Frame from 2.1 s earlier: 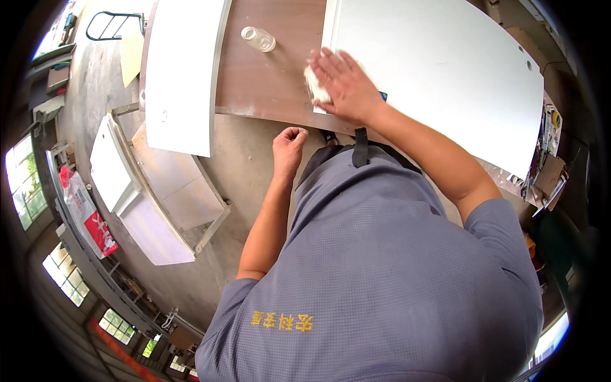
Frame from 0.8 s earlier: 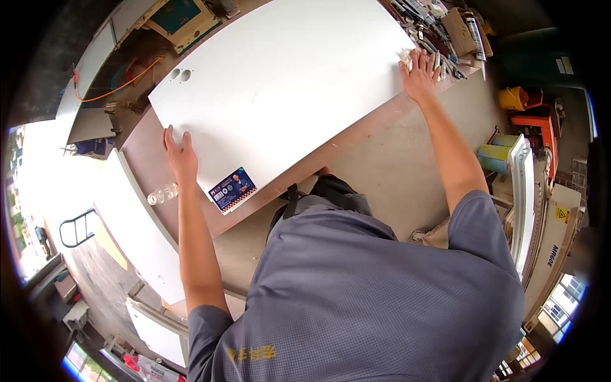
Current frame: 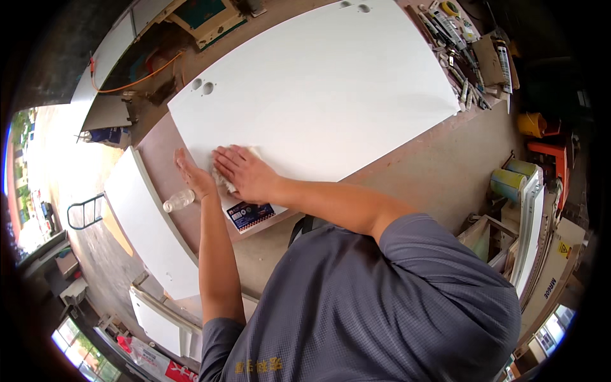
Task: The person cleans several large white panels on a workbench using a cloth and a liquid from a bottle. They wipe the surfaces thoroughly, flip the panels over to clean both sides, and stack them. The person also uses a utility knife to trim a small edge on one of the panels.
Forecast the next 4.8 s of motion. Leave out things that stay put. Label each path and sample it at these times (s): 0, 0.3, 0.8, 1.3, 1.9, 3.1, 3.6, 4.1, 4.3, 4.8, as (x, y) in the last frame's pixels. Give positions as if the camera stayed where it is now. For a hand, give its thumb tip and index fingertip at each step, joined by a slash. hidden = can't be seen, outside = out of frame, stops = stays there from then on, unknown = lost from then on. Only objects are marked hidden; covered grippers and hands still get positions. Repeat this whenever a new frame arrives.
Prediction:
cream cleaning cloth: (232, 164) (418, 72) (439, 96) (424, 102) outside (276, 39) (185, 145) (176, 122) (208, 84) (182, 141)
left hand: (179, 159)/(182, 148) (193, 149)/(181, 144) (191, 150)/(178, 143) (188, 157)/(174, 150) (195, 158)/(178, 149) (201, 157)/(194, 149) (259, 227)/(240, 212) (260, 227)/(247, 211) (257, 229)/(245, 213) (254, 226)/(243, 209)
right hand: (230, 193)/(218, 160) (408, 74)/(432, 62) (423, 96)/(453, 90) (407, 109)/(437, 96) outside (266, 49)/(282, 21) (192, 162)/(176, 132) (177, 138)/(170, 107) (210, 95)/(211, 63) (189, 152)/(176, 123)

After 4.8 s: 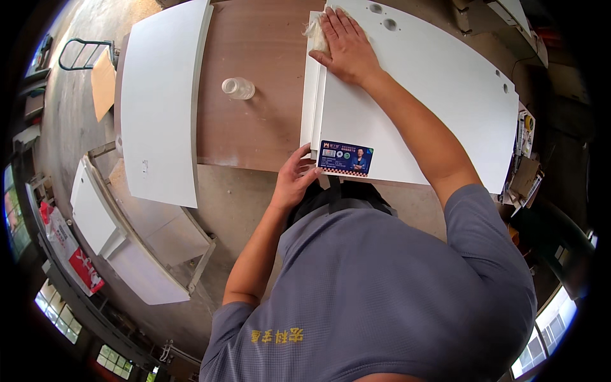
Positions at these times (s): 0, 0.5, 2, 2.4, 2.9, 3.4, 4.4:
cream cleaning cloth: (319, 35) (413, 132) (439, 139) stops
utility knife blade: hidden hidden (462, 159) (323, 127) (334, 133) (381, 143) (376, 138)
left hand: (319, 170)/(311, 145) (311, 116)/(307, 94) (275, 138)/(261, 125) (322, 173)/(324, 162) (305, 170)/(308, 158) (333, 147)/(338, 136) (358, 130)/(366, 123)
right hand: (312, 50)/(326, 15) (401, 145)/(422, 119) (459, 164)/(458, 159) (335, 132)/(332, 127) (333, 134)/(330, 131) (391, 151)/(390, 145) (383, 146)/(383, 141)

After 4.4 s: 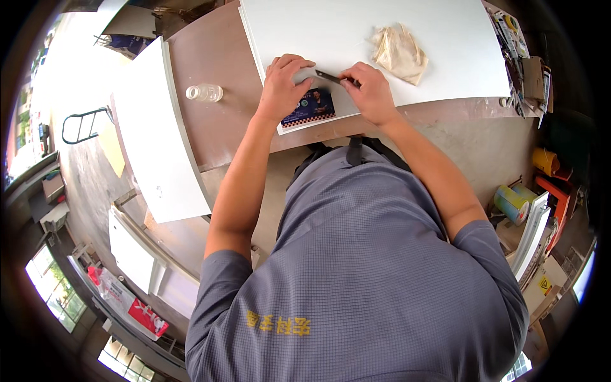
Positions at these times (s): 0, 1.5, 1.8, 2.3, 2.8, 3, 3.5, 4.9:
utility knife blade: (332, 78) (345, 58) (344, 59) (342, 59) (341, 60) (340, 60) (340, 60) (337, 64)
left hand: (309, 77)/(314, 67) (317, 88)/(317, 85) (327, 74)/(315, 106) (319, 91)/(321, 100) (328, 86)/(326, 110) (326, 88)/(325, 107) (319, 95)/(321, 111) (313, 84)/(311, 116)
right hand: (343, 82)/(341, 79) (354, 66)/(354, 63) (354, 67)/(353, 63) (352, 67)/(352, 65) (352, 68)/(351, 66) (352, 68)/(352, 65) (351, 69)/(351, 67) (347, 69)/(345, 63)

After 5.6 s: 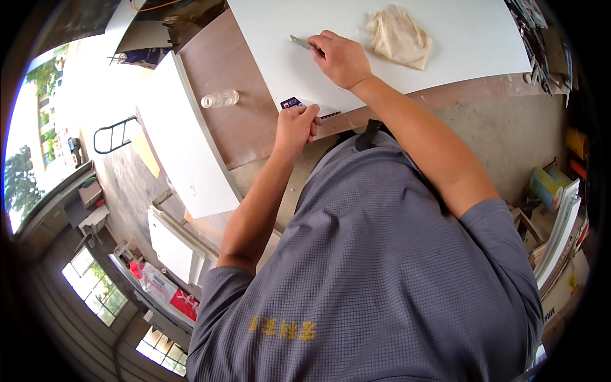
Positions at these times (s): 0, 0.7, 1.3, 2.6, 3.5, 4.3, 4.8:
utility knife blade: (305, 44) (305, 45) (310, 79) (297, 101) (281, 93) (288, 102) hidden
blue printed sticker label: (305, 108) (295, 128) (266, 161) (298, 144) (271, 112) (300, 149) (299, 151)
left hand: (316, 107)/(319, 123) (286, 131)/(287, 146) (269, 165)/(269, 160) (302, 132)/(305, 123) (281, 113)/(283, 110) (297, 144)/(307, 121) (298, 152)/(307, 121)
right hand: (314, 50)/(312, 43) (316, 51)/(313, 46) (324, 77)/(317, 73) (308, 97)/(295, 95) (291, 90)/(286, 88) (296, 103)/(291, 102) (302, 112)/(296, 111)

